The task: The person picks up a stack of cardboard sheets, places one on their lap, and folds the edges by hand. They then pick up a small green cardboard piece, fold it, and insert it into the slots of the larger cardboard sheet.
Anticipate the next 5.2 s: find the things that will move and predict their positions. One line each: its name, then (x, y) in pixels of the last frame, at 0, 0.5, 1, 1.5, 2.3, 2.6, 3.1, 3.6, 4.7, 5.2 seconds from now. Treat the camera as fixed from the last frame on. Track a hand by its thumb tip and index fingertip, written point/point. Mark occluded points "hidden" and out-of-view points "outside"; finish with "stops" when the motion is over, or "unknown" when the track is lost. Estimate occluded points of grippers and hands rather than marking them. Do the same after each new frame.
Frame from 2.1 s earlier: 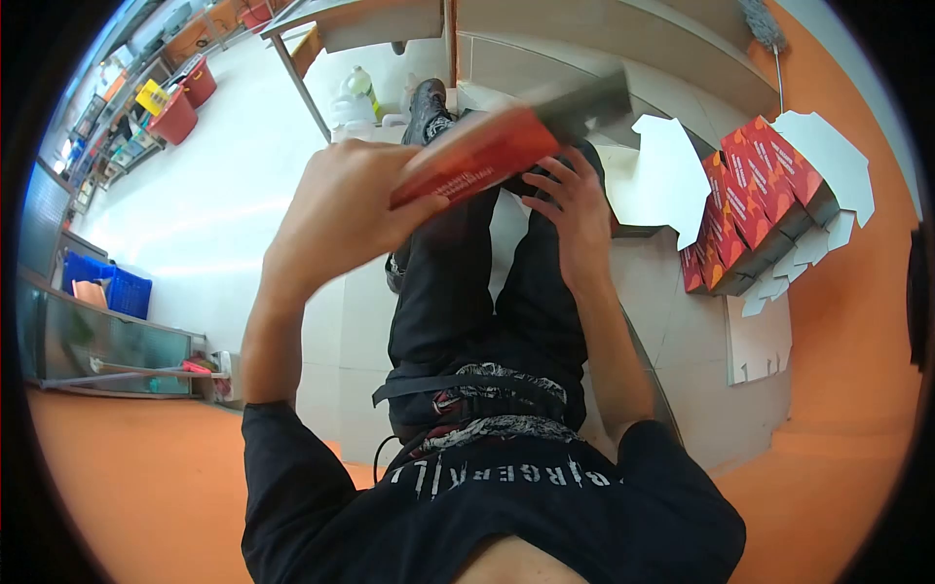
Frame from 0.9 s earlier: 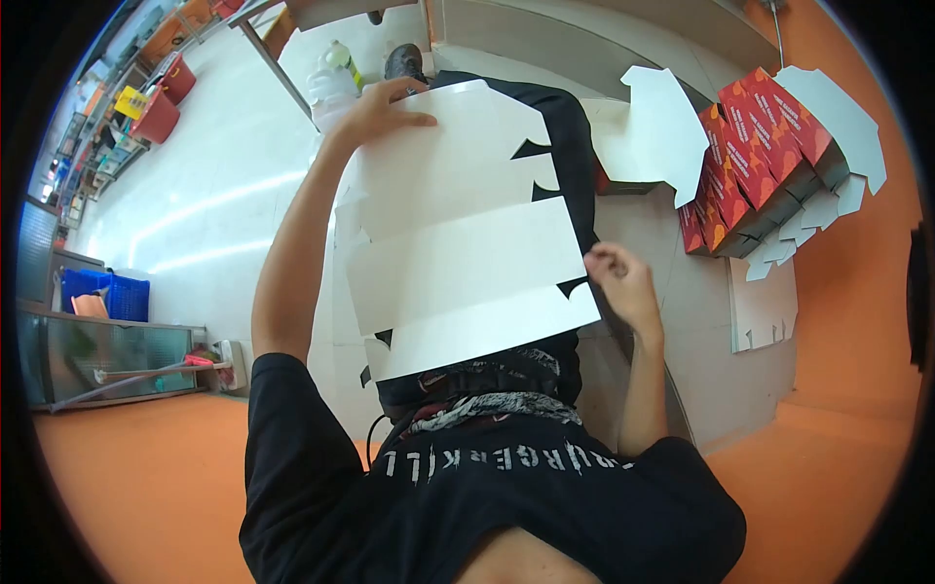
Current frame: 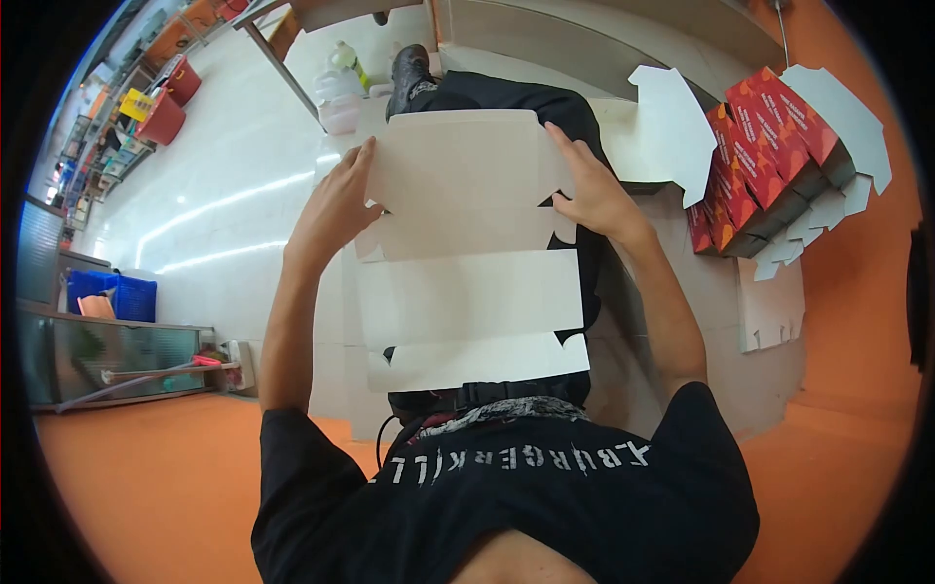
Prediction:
stack of flat die-cut cardboard box blanks: (467, 251) (476, 238) (477, 237) (488, 249) (486, 220) (493, 228) (491, 223) (492, 221) (470, 204) (476, 208)
left hand: (373, 206)/(370, 136) (379, 178)/(394, 117) (382, 182)/(364, 133) (383, 206)/(363, 177) (390, 221)/(376, 199) (392, 257)/(369, 231) (403, 271)/(377, 253) (406, 269)/(380, 248) (407, 265)/(365, 238) (404, 265)/(372, 243)
right hand: (560, 193)/(555, 126) (579, 189)/(574, 124) (588, 189)/(602, 139) (588, 197)/(609, 158) (581, 217)/(600, 195) (595, 258)/(624, 233) (578, 280)/(597, 256) (581, 273)/(596, 254) (559, 262)/(589, 232) (560, 262)/(593, 226)

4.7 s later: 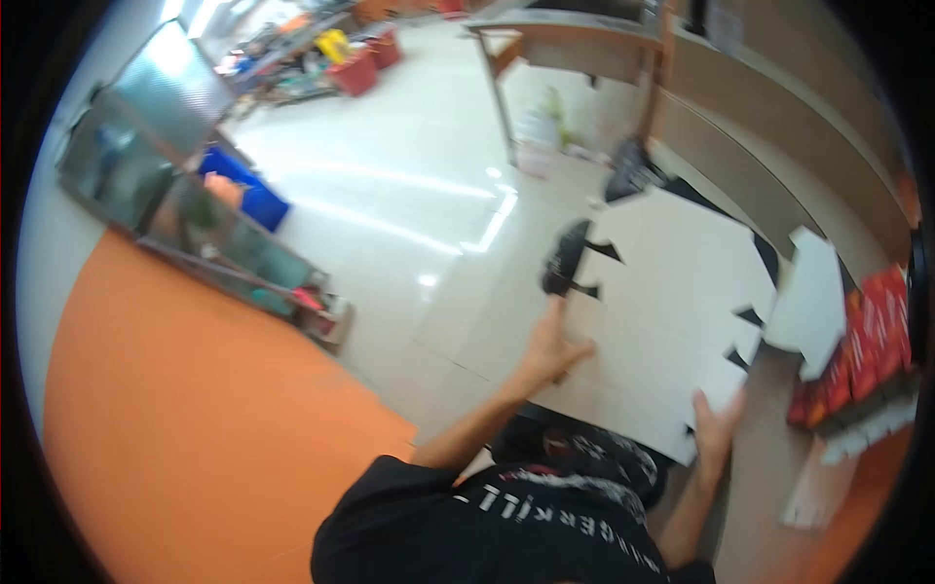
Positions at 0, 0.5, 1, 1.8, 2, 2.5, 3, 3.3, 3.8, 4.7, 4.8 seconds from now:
stack of flat die-cut cardboard box blanks: (660, 314) (664, 320) (658, 300) (674, 317) (680, 318) (675, 314) (655, 308) (652, 306) (655, 316) (643, 329) (642, 328)
left hand: (591, 340)/(564, 297) (582, 336)/(562, 302) (582, 318)/(576, 294) (603, 315)/(606, 296) (614, 314)/(604, 301) (621, 321)/(608, 305) (603, 323)/(603, 303) (605, 318)/(604, 300) (601, 332)/(587, 311) (561, 328)/(563, 312) (571, 301)/(562, 303)
right hand: (699, 393)/(730, 377) (706, 394)/(738, 374) (707, 368)/(731, 349) (693, 386)/(726, 368) (701, 381)/(724, 366) (709, 374)/(728, 355) (692, 365)/(708, 342) (698, 360)/(704, 343) (698, 366)/(705, 351) (695, 382)/(697, 371) (692, 386)/(694, 378)

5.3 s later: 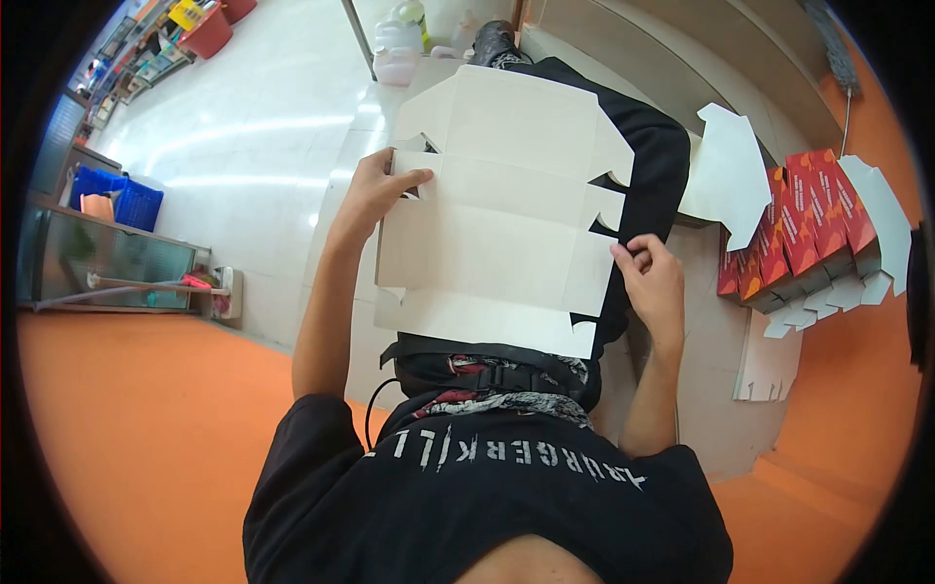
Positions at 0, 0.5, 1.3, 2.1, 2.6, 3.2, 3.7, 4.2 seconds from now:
left hand: (429, 173)/(419, 166) (429, 170)/(415, 162) (446, 160)/(446, 162) (450, 184)/(440, 196) (436, 186)/(429, 193) (441, 180)/(417, 194) (386, 153)/(400, 169) (387, 311)/(386, 283)
right hand: (612, 248)/(624, 250) (445, 184)/(460, 190) (460, 154)/(452, 177) (465, 186)/(485, 168) (448, 190)/(464, 171) (420, 205)/(459, 183) (424, 222)/(436, 182) (486, 283)/(494, 246)

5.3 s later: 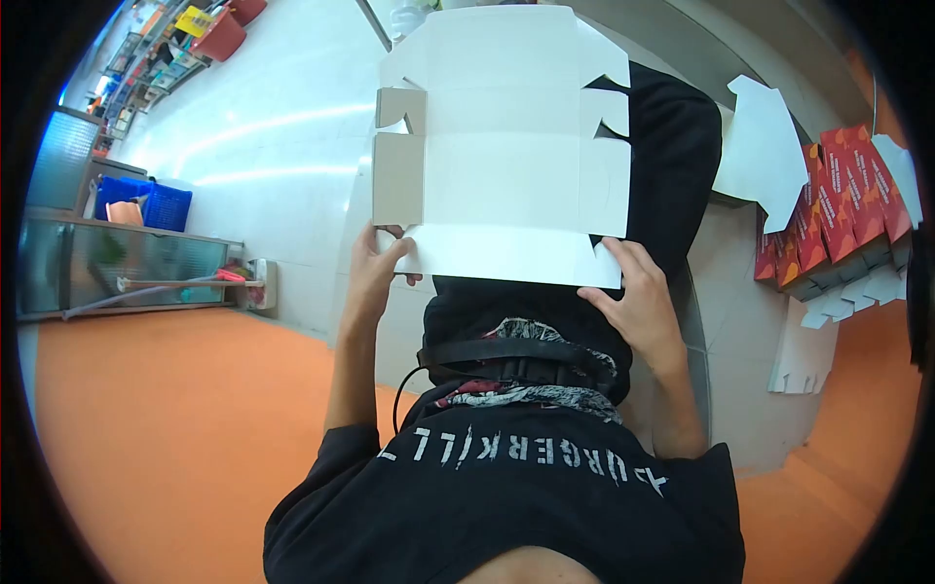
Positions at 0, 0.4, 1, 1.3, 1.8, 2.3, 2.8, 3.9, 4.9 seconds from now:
stack of flat die-cut cardboard box blanks: (505, 139) (506, 134) (503, 126) (509, 117) (536, 108) (539, 107) (528, 106) (524, 111) (544, 150)
left hand: (410, 240)/(402, 233) (412, 236)/(402, 231) (417, 234)/(402, 221) (418, 216)/(406, 216) (466, 197)/(459, 197) (462, 200)/(465, 194) (463, 206)/(465, 193) (463, 213)/(467, 207) (430, 262)/(447, 249)
right hand: (586, 289)/(608, 240) (586, 282)/(602, 239) (581, 277)/(595, 237) (580, 265)/(597, 228) (576, 256)/(597, 217) (585, 257)/(603, 218) (593, 254)/(609, 218) (601, 229)/(616, 215) (618, 282)/(629, 265)

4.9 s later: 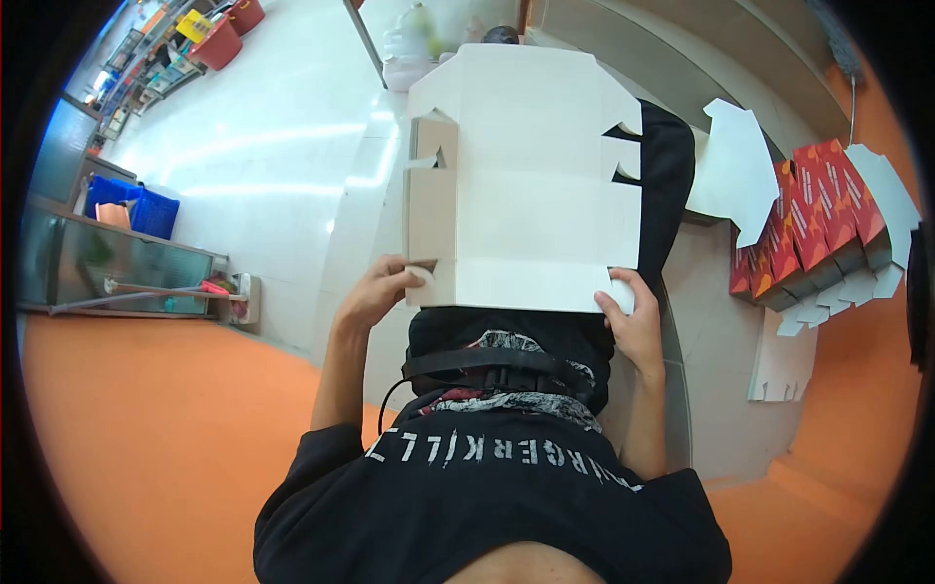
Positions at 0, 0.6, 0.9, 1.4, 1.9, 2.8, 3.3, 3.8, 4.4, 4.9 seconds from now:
stack of flat die-cut cardboard box blanks: (529, 172) (536, 209) (536, 206) (559, 206) (613, 207) (615, 212) (604, 212) (592, 227) (578, 223) (577, 223)
left hand: (418, 276)/(434, 265) (421, 231)/(399, 193) (461, 155)/(445, 163) (477, 158)/(479, 171) (561, 167)/(557, 178) (553, 161)/(556, 175) (548, 152)/(550, 175) (525, 194)/(513, 182) (493, 214)/(473, 212) (476, 300)/(447, 280)
right hand: (597, 295)/(607, 279) (636, 251)/(651, 239) (616, 221)/(652, 216) (640, 194)/(670, 185) (686, 205)/(712, 188) (680, 220)/(696, 210) (676, 215)/(691, 207) (667, 258)/(667, 256) (637, 284)/(646, 290) (634, 299)/(639, 304)

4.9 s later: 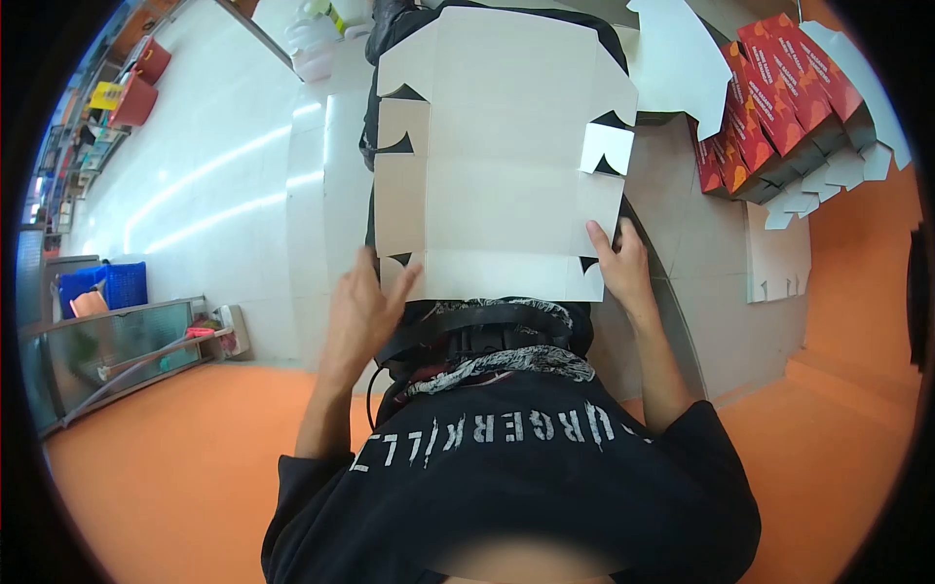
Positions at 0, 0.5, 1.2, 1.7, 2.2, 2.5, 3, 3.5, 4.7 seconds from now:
stack of flat die-cut cardboard box blanks: (501, 158) (498, 148) (494, 150) (495, 150) (483, 164) (483, 165) (499, 170) (496, 169) (477, 146)
left hand: (411, 271)/(379, 259) (401, 270)/(405, 262) (381, 245)/(378, 231) (392, 208)/(415, 206) (392, 200)/(376, 201) (381, 127)/(385, 130) (381, 131)/(403, 133) (369, 136)/(393, 145) (390, 229)/(361, 208)
right hand: (590, 223)/(600, 226) (607, 208)/(597, 223) (598, 210)/(590, 217) (603, 206)/(587, 201) (588, 218)/(599, 217) (597, 135)/(603, 119) (610, 145)/(596, 134) (612, 147)/(591, 137) (588, 117)/(595, 112)

